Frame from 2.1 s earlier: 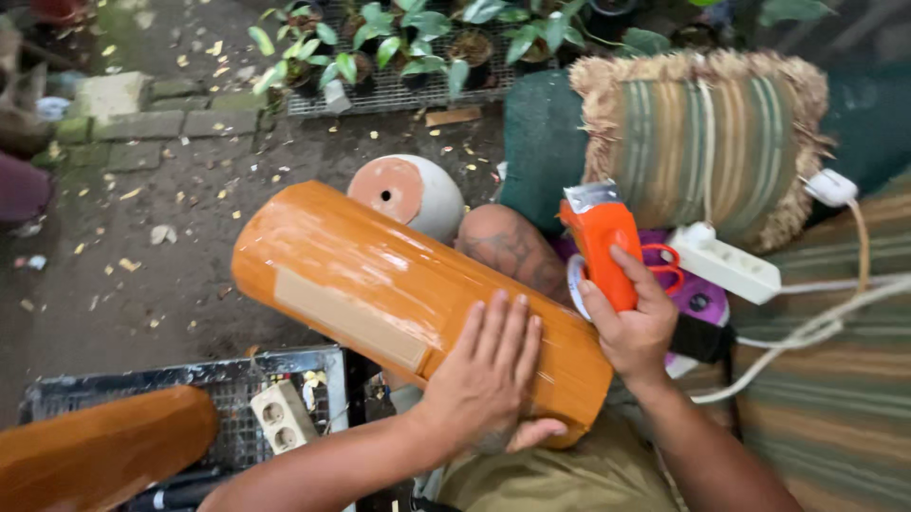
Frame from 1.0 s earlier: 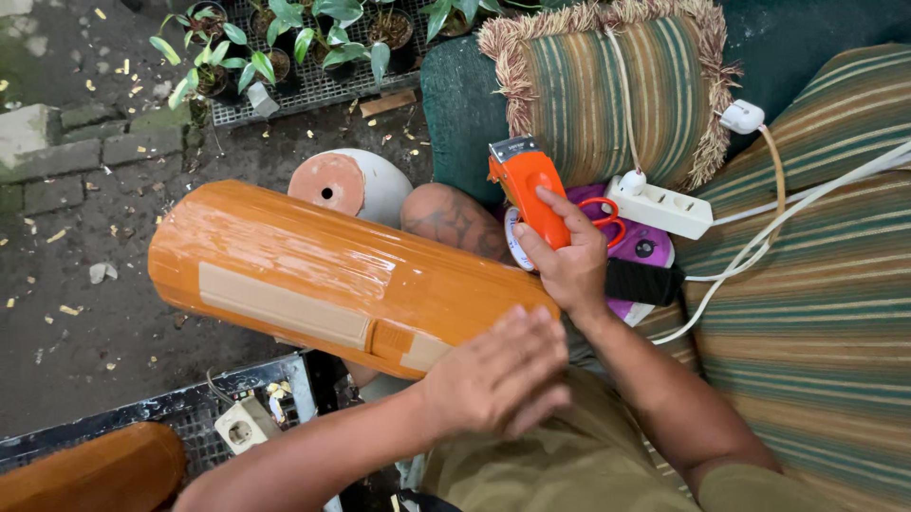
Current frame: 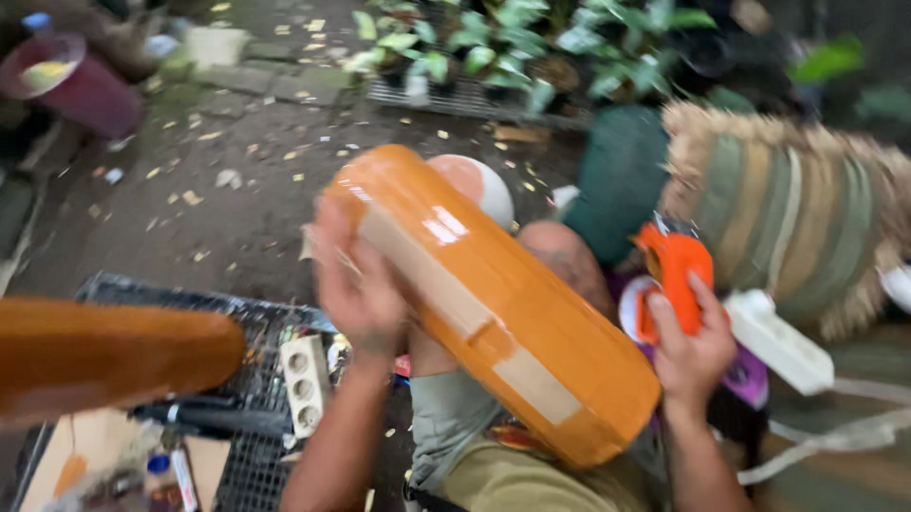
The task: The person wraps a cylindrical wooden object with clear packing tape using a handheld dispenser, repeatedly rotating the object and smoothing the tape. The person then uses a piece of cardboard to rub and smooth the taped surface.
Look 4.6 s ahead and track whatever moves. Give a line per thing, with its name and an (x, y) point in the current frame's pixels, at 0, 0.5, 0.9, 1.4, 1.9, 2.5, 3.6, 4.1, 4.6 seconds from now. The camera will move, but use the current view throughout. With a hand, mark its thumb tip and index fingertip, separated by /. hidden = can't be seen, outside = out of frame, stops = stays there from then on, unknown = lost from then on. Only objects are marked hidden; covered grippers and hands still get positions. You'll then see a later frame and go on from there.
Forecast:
brown tape-wrapped cylinder: (487, 306) (483, 313) (495, 320) (397, 349) (397, 349) (433, 322) (448, 301) (451, 303) (455, 309)
orange tape dispenser: (675, 277) (666, 307) (682, 300) (591, 395) (537, 376) (467, 280) (439, 234) stops
left hand: (366, 254)/(342, 216) (329, 198)/(342, 201) (355, 189)/(363, 186) (449, 395)/(499, 323) (435, 359)/(440, 355) (396, 134)/(386, 139) (392, 155)/(384, 155) (372, 159)/(380, 164) (408, 111)/(387, 152)
right hand: (660, 296)/(690, 274) (667, 318)/(689, 302) (655, 344)/(702, 313) (601, 438)/(595, 402) (553, 427)/(536, 427) (465, 332)/(472, 272) (433, 276)/(441, 218) (437, 281)/(442, 224) (436, 285)/(441, 226)

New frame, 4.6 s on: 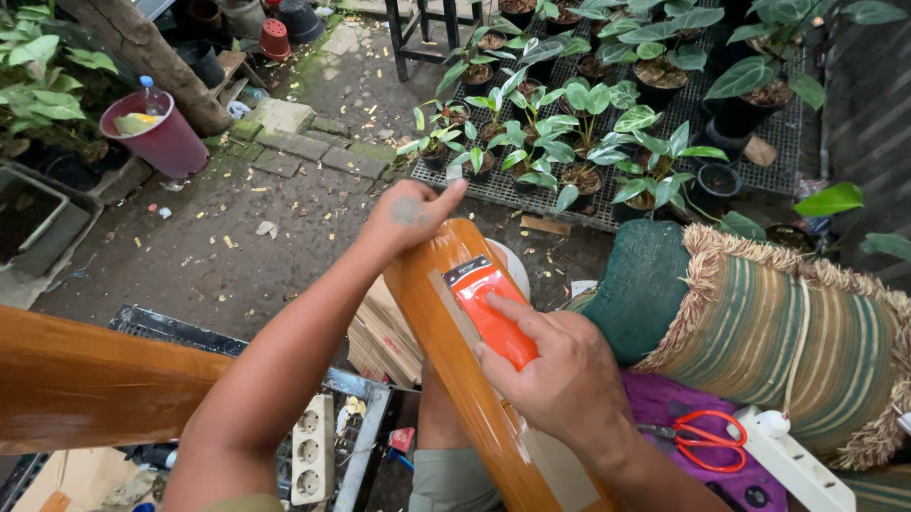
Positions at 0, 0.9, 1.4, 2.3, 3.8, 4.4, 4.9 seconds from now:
brown tape-wrapped cylinder: (491, 377) (515, 379) (510, 375) (506, 375) (531, 381) (504, 360) (533, 361)
orange tape dispenser: (491, 310) (591, 433) outside outside (695, 397) stops
left hand: (461, 190)/(435, 223) (478, 206)/(454, 225) (475, 202)/(447, 214) (476, 201)/(444, 215) outside/(604, 403) outside outside
right hand: (484, 352)/(493, 297) (594, 500)/(595, 431) outside outside (673, 419)/(705, 395) (684, 418)/(717, 394) (682, 409)/(710, 388)

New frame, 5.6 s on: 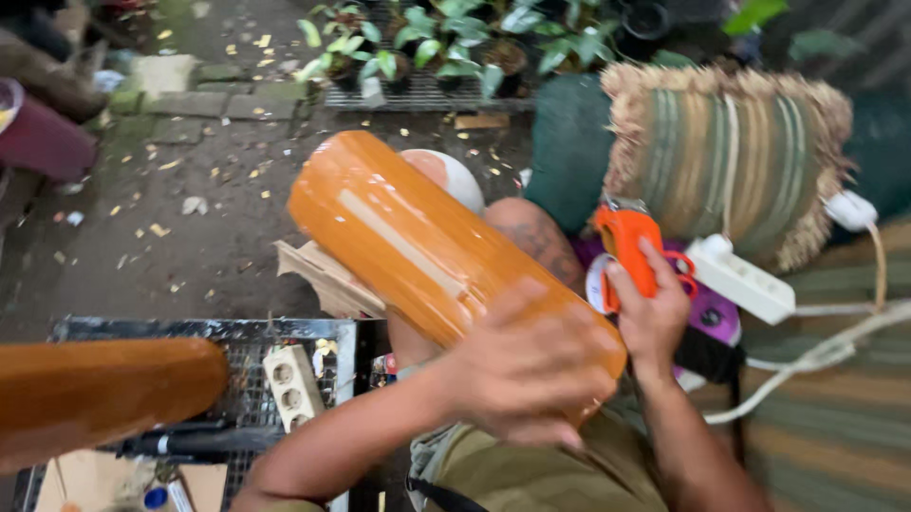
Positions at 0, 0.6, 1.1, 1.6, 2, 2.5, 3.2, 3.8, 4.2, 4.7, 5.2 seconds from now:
brown tape-wrapped cylinder: (455, 273) (466, 297) (381, 331) (381, 331) (364, 343) (379, 321) (388, 313) (396, 319) (411, 308) (435, 293) (442, 288)
orange tape dispenser: (629, 253) (638, 254) (600, 349) (483, 287) (393, 297) (361, 279) (367, 280) (380, 271) (388, 270) (529, 351) (685, 510)
left hand: (561, 428)/(577, 381) (309, 184)/(295, 176) (452, 326)/(502, 319) (352, 253)/(365, 249) (259, 187)/(265, 195) (273, 189)/(275, 188) (285, 197)/(292, 195) (312, 127)/(313, 167) (334, 136)/(327, 164) (340, 137)/(326, 163) (330, 133)/(313, 148)
right hand: (615, 269)/(642, 245) (633, 285)/(660, 245) (576, 385)/(601, 370) (466, 351)/(463, 297) (376, 364)/(347, 298) (335, 336)/(320, 261) (341, 332)/(326, 261) (358, 323)/(344, 254) (367, 320)/(354, 257) (534, 412)/(519, 350) outside

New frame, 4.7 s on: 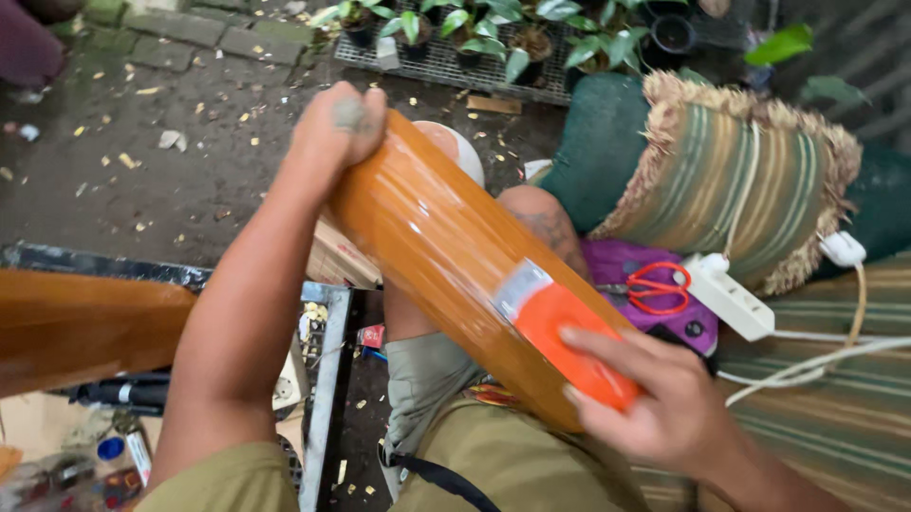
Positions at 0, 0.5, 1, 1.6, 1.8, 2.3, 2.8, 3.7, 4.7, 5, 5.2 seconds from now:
brown tape-wrapped cylinder: (470, 270) (462, 265) (457, 264) (460, 269) (470, 285) (499, 273) (491, 291) (467, 268) (473, 258) (453, 245) (438, 221)
orange tape dispenser: (567, 338) (688, 500) (680, 463) (780, 233) (773, 165) (790, 181) stops
left hand: (379, 92)/(356, 119) (372, 85)/(346, 101) (368, 90)/(345, 122) (361, 78)/(337, 118) (354, 85)/(344, 132) (372, 155)/(351, 79) (458, 259)/(434, 154) (642, 461)/(655, 347) (568, 358)/(553, 316) (225, 149)/(220, 124) (226, 146)/(240, 135)
right hand: (583, 400)/(577, 337) outside/(705, 511) outside/(686, 460) (768, 281)/(805, 232) (758, 201)/(798, 160) (675, 315)/(673, 261) (665, 350)/(604, 306) (663, 346)/(606, 304) (623, 386)/(625, 321) (642, 322)/(612, 275) (587, 253)/(562, 242)

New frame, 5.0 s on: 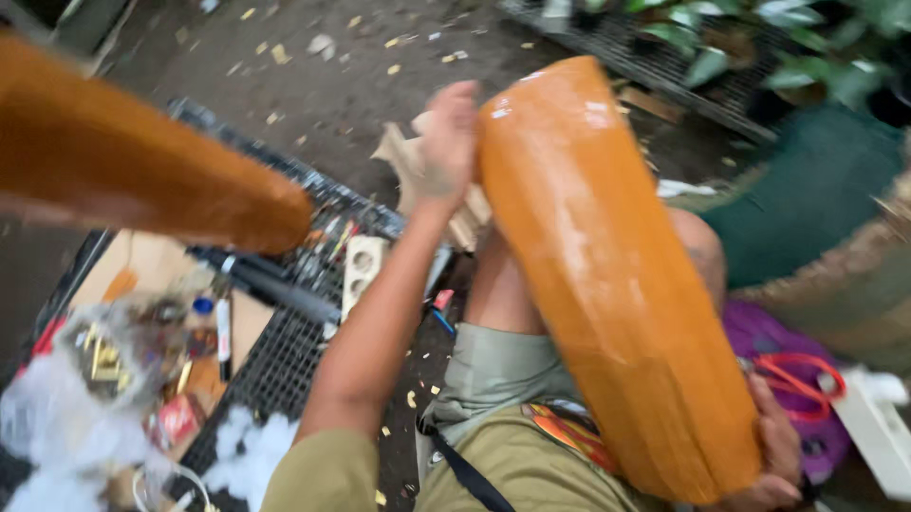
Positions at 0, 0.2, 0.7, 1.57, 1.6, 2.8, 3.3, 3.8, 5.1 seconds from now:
brown tape-wrapped cylinder: (619, 284) (602, 251) (600, 313) (617, 322) (620, 318) (630, 294) (640, 324) (670, 282) (636, 275)
cut cardboard sheet with red print: (413, 174) (413, 174) (413, 174) (413, 174) (413, 174) (413, 174) (413, 174) (413, 174) (476, 114)
left hand: (469, 96)/(474, 71) (469, 93)/(481, 88) (641, 95)/(617, 134) (635, 145)/(642, 109) (632, 149)/(638, 109) (568, 300)/(574, 250) (596, 332)/(588, 277) (521, 181)/(517, 179) (474, 137)/(471, 137)
right hand: (789, 476)/(774, 406) (738, 362)/(710, 334) (692, 325)/(690, 303) (737, 150)/(758, 117) (736, 157)/(762, 121) (652, 349)/(715, 290) (687, 383)/(722, 327) (674, 347)/(688, 313) (670, 323)/(685, 297)

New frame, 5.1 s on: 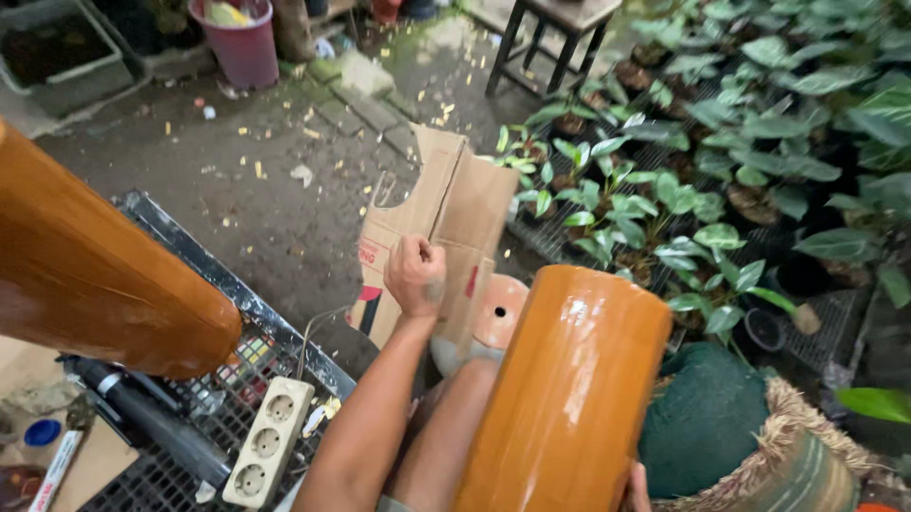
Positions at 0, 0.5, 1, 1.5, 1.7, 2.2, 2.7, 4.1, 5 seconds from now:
brown tape-wrapped cylinder: (567, 398) (562, 442) (562, 442) (562, 442) (562, 442) (562, 442) (562, 442) (562, 442) (586, 480)
cut cardboard sheet with red print: (434, 228) (516, 301) (487, 338) (391, 275) (408, 287) (424, 322) (433, 293) (412, 226) (496, 263)
small torn cardboard piece: hidden hidden hidden hidden hidden hidden hidden (722, 336) (666, 401)
left hand: (427, 246)/(425, 246) (533, 322)/(524, 337) (548, 358)/(533, 369) (542, 258)/(532, 238) (524, 247)/(530, 241) (529, 235)/(538, 242) (565, 228)/(561, 231) (428, 183)/(431, 170) (653, 291)/(648, 287)
right hand: (599, 454)/(610, 425) (645, 438)/(685, 398) (589, 309)/(585, 225) (579, 256)/(576, 231) (583, 237)/(575, 231) (565, 252)/(573, 253) (604, 272)/(616, 251) (721, 345)/(717, 313) (684, 420)/(673, 381)

